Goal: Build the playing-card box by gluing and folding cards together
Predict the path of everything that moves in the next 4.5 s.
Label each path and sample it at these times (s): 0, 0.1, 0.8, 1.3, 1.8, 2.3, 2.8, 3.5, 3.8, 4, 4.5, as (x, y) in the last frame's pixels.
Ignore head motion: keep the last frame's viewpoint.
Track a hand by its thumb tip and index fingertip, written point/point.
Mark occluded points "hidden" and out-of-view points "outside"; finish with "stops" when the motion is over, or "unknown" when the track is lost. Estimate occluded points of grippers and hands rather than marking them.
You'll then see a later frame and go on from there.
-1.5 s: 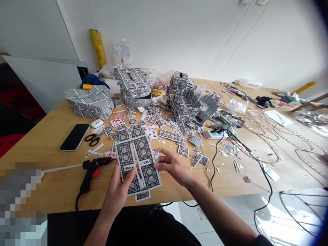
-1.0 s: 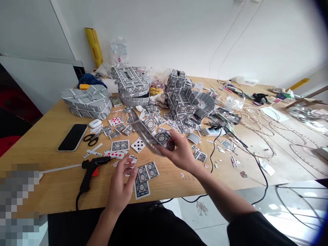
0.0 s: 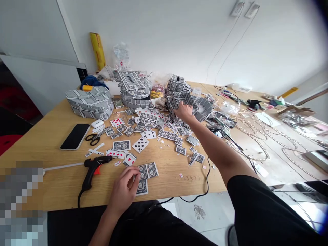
open rectangular playing-card box: (180, 103) (180, 104) (169, 140) (166, 142) (149, 148) stops
eight of spades playing card: (140, 144) (140, 144) (143, 143) (137, 140) (116, 151) (130, 159) (129, 161) (129, 183) (125, 182) (121, 180) (119, 177)
left hand: (139, 174)/(141, 177) (139, 174)/(141, 177) (141, 150)/(140, 145) (134, 144)/(133, 143) (116, 155)/(111, 155) (126, 163)/(126, 164) (122, 168)/(126, 168) (126, 184)/(128, 175) (133, 191)/(123, 173) (129, 188)/(118, 170) (125, 187)/(119, 174)
right hand: (173, 110)/(176, 105) (174, 112)/(177, 106) (166, 160)/(170, 163) (164, 161)/(167, 164) (161, 164)/(157, 160) (135, 162)/(143, 164) (136, 162)/(143, 167) (129, 181)/(129, 178) (126, 179)/(129, 180) (123, 178)/(130, 183) (125, 174)/(125, 176)

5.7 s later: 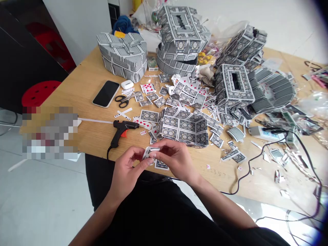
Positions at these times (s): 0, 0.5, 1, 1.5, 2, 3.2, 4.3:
eight of spades playing card: (151, 153) (150, 155) (151, 154) (152, 153) (150, 155) (149, 159) (145, 159)
left hand: (153, 159)/(147, 156) (153, 160)/(147, 158) (149, 157)/(148, 158) (148, 155)/(148, 155) (146, 154)/(146, 157) (146, 158)/(144, 161) (142, 163)/(135, 154)
right hand: (149, 155)/(150, 149) (148, 156)/(148, 151) (148, 154)/(149, 151) (149, 155)/(151, 148) (150, 154)/(155, 155) (148, 162)/(161, 173) (153, 160)/(144, 153)

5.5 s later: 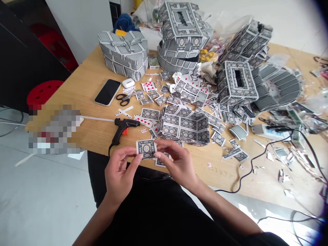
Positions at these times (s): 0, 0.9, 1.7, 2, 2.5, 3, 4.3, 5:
eight of spades playing card: (147, 149) (147, 149) (149, 154) (150, 156) (154, 169) (173, 154) (176, 126) (177, 129)
left hand: (140, 156)/(136, 150) (142, 160)/(140, 153) (141, 160)/(142, 153) (143, 160)/(145, 153) (149, 168)/(153, 165) (163, 161)/(160, 149) (164, 132)/(165, 133) (163, 134)/(166, 134)
right hand: (154, 155)/(154, 143) (150, 153)/(153, 149) (151, 155)/(151, 153) (149, 163)/(154, 151) (156, 171)/(155, 167) (178, 156)/(177, 147) (176, 133)/(178, 118) (179, 136)/(180, 120)

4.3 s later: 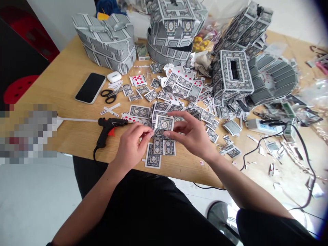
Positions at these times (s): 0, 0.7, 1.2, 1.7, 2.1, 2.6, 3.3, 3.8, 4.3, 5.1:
eight of spades playing card: (164, 125) (165, 128) (165, 128) (164, 129) (164, 129) (164, 131) (164, 132) (164, 134) (164, 132) (161, 132)
right hand: (163, 134)/(167, 117) (168, 136)/(168, 119) (169, 136)/(167, 119) (168, 136)/(167, 119) (168, 137)/(166, 120) (168, 137)/(166, 121) (169, 138)/(170, 124) (169, 140)/(170, 128) (167, 138)/(171, 124) (163, 137)/(165, 125)

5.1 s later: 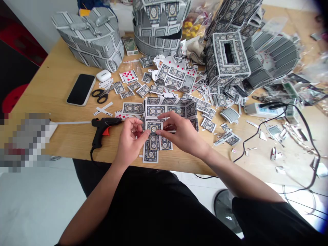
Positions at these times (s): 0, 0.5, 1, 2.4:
left hand: (149, 131)/(142, 124) (149, 129)/(143, 128) (149, 129)/(144, 130) (149, 130)/(144, 131)
right hand: (156, 132)/(158, 120) (152, 122)/(152, 121) stops

